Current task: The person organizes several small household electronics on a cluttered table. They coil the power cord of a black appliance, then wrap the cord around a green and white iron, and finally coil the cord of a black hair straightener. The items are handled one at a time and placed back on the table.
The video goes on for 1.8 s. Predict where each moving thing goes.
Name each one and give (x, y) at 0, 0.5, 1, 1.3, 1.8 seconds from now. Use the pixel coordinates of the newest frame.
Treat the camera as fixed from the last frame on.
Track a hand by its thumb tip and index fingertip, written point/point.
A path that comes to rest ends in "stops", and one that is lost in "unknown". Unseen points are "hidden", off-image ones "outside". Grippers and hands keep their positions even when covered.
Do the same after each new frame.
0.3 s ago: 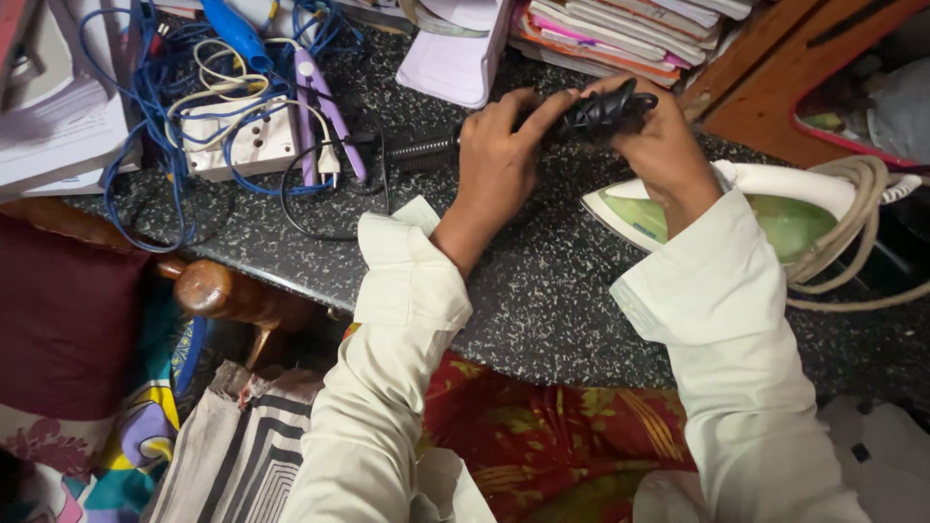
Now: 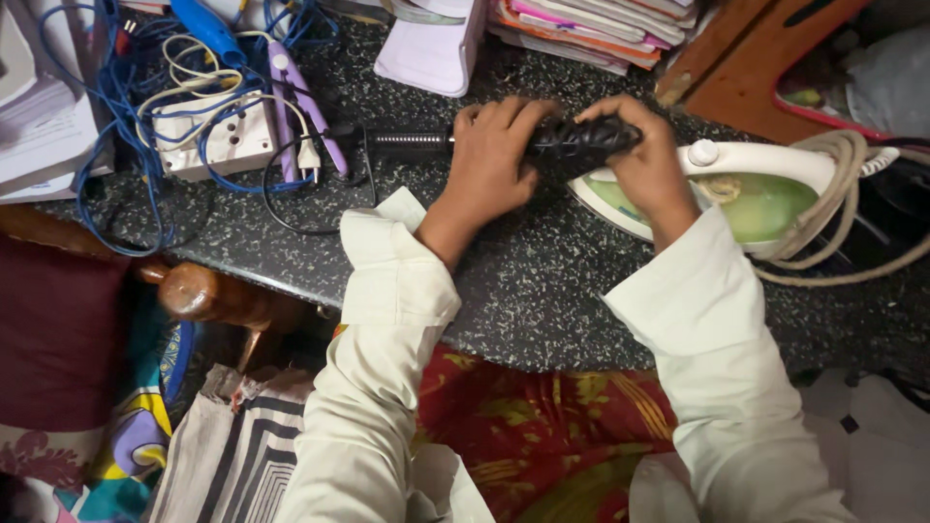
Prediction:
left hand: (526, 164)/(553, 113) (535, 184)/(546, 131) (540, 184)/(546, 153) (547, 188)/(536, 170) (541, 164)/(529, 164)
right hand: (600, 152)/(587, 121) (584, 179)/(592, 126) (568, 170)/(575, 160) (568, 173)/(571, 146) (568, 174)/(574, 162)

